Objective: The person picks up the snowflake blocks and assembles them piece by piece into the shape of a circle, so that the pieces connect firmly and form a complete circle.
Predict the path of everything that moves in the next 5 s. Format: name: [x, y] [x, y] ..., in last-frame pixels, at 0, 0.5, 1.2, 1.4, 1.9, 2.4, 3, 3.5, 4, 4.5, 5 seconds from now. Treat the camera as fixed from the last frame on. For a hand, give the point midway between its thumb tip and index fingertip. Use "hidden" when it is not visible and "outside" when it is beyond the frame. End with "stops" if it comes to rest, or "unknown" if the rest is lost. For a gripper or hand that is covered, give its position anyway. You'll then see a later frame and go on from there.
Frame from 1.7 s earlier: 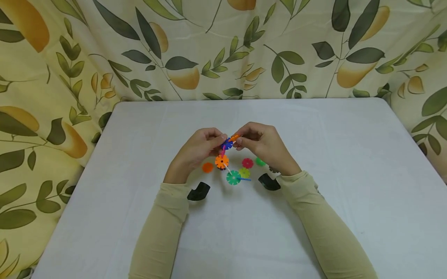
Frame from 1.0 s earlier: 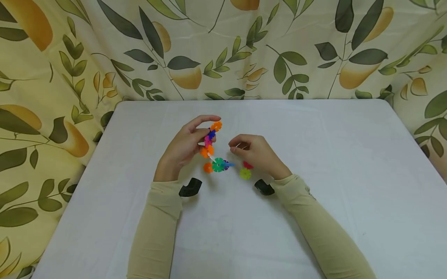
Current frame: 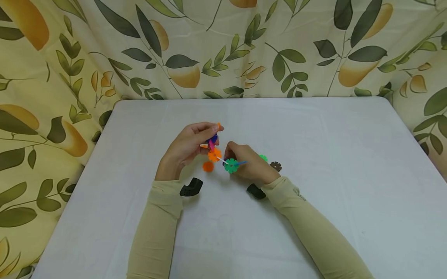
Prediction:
multicolored snowflake block chain: [214, 155] [209, 155] [216, 160] [217, 161] [216, 164] [218, 164] [212, 158] [211, 156] [219, 161] [225, 171] [231, 174]
purple snowflake block: [226, 163] [236, 143] [239, 131] [238, 132] [237, 135] [238, 136] [222, 125] [220, 123] [222, 128] [231, 136] [236, 140]
light green snowflake block: [263, 159] [263, 159] [263, 159] [263, 159] [263, 159] [263, 159] [263, 159] [260, 160] [263, 156] [260, 141] [251, 138]
left hand: [228, 129] [230, 131] [237, 137] [238, 139] [239, 141] [242, 141] [228, 130] [225, 127] [229, 132] [237, 138] [243, 141]
right hand: [236, 162] [245, 141] [249, 129] [249, 129] [246, 131] [246, 132] [258, 138] [267, 156] [271, 156] [268, 141] [260, 139]

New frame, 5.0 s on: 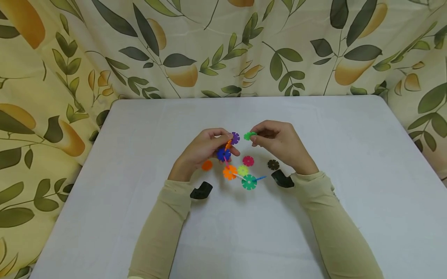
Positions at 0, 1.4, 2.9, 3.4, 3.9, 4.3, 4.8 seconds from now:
multicolored snowflake block chain: [230, 172] [227, 175] [194, 162] [202, 167] [204, 165] [207, 168] [209, 170]
purple snowflake block: [234, 138] [236, 142] [197, 126] [203, 133] hidden hidden hidden
light green snowflake block: [249, 136] [244, 140] [203, 121] [211, 126] [209, 121] [213, 127] [221, 133]
orange snowflake block: [206, 165] [206, 165] [206, 165] [214, 162] [221, 158] [231, 143] [235, 134]
left hand: [241, 139] [243, 143] [207, 119] [215, 125] [216, 121] [223, 128] [229, 134]
right hand: [258, 137] [252, 143] [215, 164] [218, 166] [229, 157] [240, 142] [244, 132]

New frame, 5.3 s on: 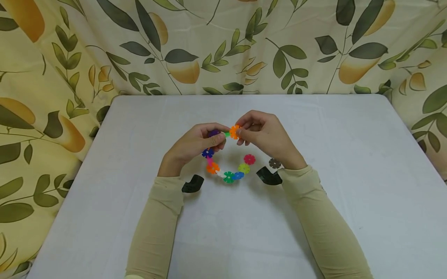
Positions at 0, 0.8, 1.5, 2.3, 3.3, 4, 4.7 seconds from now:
multicolored snowflake block chain: [213, 168] [211, 165] [209, 164] [206, 170] [215, 182] [225, 185] [228, 181]
purple snowflake block: [214, 135] [214, 133] [208, 130] hidden [211, 158] [218, 162] [218, 159]
light green snowflake block: [226, 135] [227, 134] [224, 130] hidden [216, 152] [223, 155] [223, 152]
orange snowflake block: [235, 132] [234, 131] [229, 127] [220, 132] [223, 147] [229, 149] [229, 146]
pink snowflake block: [249, 159] [249, 159] [249, 159] [249, 159] [250, 148] [240, 146] [239, 144]
left hand: [236, 136] [237, 134] [231, 130] [226, 133] [230, 146] [236, 148] [235, 146]
right hand: [245, 130] [244, 131] [241, 125] [255, 153] [259, 150] [249, 149] [250, 147]

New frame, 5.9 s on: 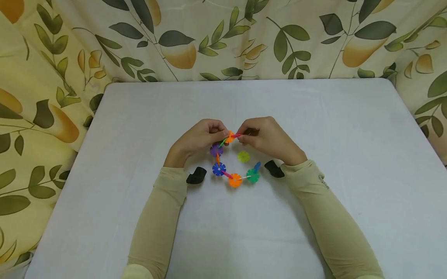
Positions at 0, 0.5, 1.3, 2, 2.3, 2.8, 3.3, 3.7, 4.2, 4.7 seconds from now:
multicolored snowflake block chain: [223, 172] [199, 164] [208, 168] [210, 171] [212, 170] [212, 169] [216, 167] [213, 167] [200, 167] [192, 169]
purple snowflake block: [217, 150] [192, 143] [201, 151] [207, 153] [210, 153] [211, 151] [213, 150] [210, 148] [193, 152] [182, 155]
light green snowflake block: [222, 143] [197, 136] [204, 143] hidden hidden hidden hidden hidden [195, 145] [183, 147]
orange snowflake block: [230, 137] [203, 129] [211, 137] [219, 139] [221, 138] [222, 137] [223, 136] [219, 134] [199, 137] [186, 140]
pink snowflake block: [238, 136] [212, 128] [218, 133] [228, 138] [230, 139] [230, 138] [230, 134] [228, 134] [207, 130] [191, 133]
yellow snowflake block: [244, 157] [244, 157] [246, 147] [242, 136] [240, 136] [239, 136] [238, 133] [235, 133] [215, 128] [197, 129]
left hand: [235, 137] [211, 129] [221, 132] [234, 141] [237, 141] [237, 139] [239, 136] [235, 136] [218, 133] [201, 133]
right hand: [247, 139] [249, 150] [255, 146] [251, 135] [249, 136] [248, 135] [247, 133] [244, 132] [244, 129] [229, 131]

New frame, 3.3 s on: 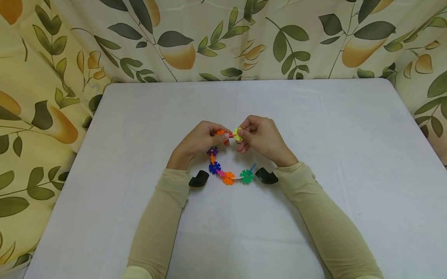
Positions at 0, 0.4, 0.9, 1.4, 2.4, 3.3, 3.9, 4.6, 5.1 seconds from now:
multicolored snowflake block chain: [215, 168] [213, 168] [200, 168] [192, 170] [185, 171] [186, 171] [186, 171] [199, 174] [200, 176]
purple snowflake block: [212, 150] [209, 149] [192, 152] [181, 156] [175, 157] [176, 157] [176, 156] [188, 162] [190, 161]
light green snowflake block: hidden hidden [194, 145] [182, 148] [176, 149] [178, 149] [178, 149] [189, 153] [191, 153]
orange snowflake block: [222, 136] [219, 135] [199, 137] [185, 141] [179, 141] [180, 140] [181, 141] [190, 144] [193, 144]
pink snowflake block: [230, 135] [228, 134] [206, 131] [191, 133] [184, 135] [187, 135] [188, 135] [197, 138] [200, 140]
yellow snowflake block: [237, 134] [235, 133] [214, 129] [196, 129] [189, 130] [193, 130] [193, 131] [202, 133] [207, 136]
brown snowflake block: hidden hidden hidden hidden hidden hidden [274, 152] [270, 148] [250, 132]
left hand: [238, 137] [235, 137] [217, 134] [200, 134] [193, 135] [196, 132] [199, 132] [207, 134] [212, 135]
right hand: [246, 134] [243, 132] [244, 130] [228, 132] [212, 134] [224, 135] [267, 141] [278, 145] [260, 132]

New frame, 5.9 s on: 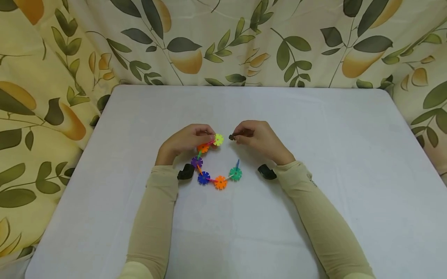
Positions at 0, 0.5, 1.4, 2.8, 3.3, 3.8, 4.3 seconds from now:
purple snowflake block: [197, 162] [198, 162] [203, 166] [183, 172] [184, 172] [190, 170] [196, 167]
light green snowflake block: [200, 154] [201, 154] [205, 158] [182, 163] [183, 163] [189, 162] [197, 159]
orange snowflake block: [203, 147] [205, 148] [210, 152] [183, 155] [184, 155] [190, 153] [199, 151]
pink snowflake block: [211, 143] hidden hidden [188, 149] [189, 148] [197, 148] [206, 146]
yellow snowflake block: [218, 139] [220, 142] [224, 145] [194, 143] [195, 143] [205, 145] [214, 143]
brown snowflake block: [233, 137] [229, 138] [230, 140] [199, 136] [200, 136] [211, 139] [221, 137]
orange snowflake block: hidden hidden hidden [211, 139] [217, 140] [219, 145] [219, 145]
left hand: [223, 140] [227, 141] [231, 143] [202, 139] [208, 137] [214, 141] [223, 139]
right hand: [243, 138] [238, 140] [238, 142] [220, 138] [226, 139] [223, 139] [228, 140]

